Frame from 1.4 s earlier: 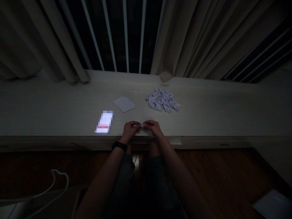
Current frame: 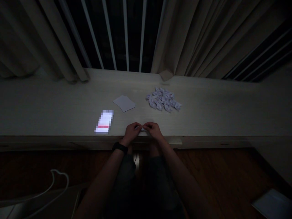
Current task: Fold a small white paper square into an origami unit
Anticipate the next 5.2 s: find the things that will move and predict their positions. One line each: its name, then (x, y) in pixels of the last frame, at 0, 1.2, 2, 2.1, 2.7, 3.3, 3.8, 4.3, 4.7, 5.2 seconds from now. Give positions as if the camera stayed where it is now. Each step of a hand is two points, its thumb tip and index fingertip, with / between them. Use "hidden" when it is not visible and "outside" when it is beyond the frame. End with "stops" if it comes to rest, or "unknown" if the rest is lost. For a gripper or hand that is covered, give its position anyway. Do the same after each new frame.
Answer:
left hand: (141, 126)/(142, 128) (142, 128)/(140, 128) (142, 124)/(141, 125) (140, 122)/(138, 120) (140, 122)/(135, 119) (141, 123)/(138, 119) (142, 126)/(138, 119) (142, 127)/(139, 120) (142, 126)/(140, 122) (141, 127)/(140, 125)

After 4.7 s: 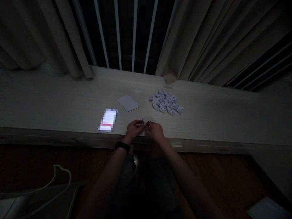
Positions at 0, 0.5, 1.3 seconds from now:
small folded white paper: (144, 124) (146, 126) (150, 127)
left hand: (145, 127)/(143, 122) (145, 127)/(143, 125) (147, 129)/(149, 128)

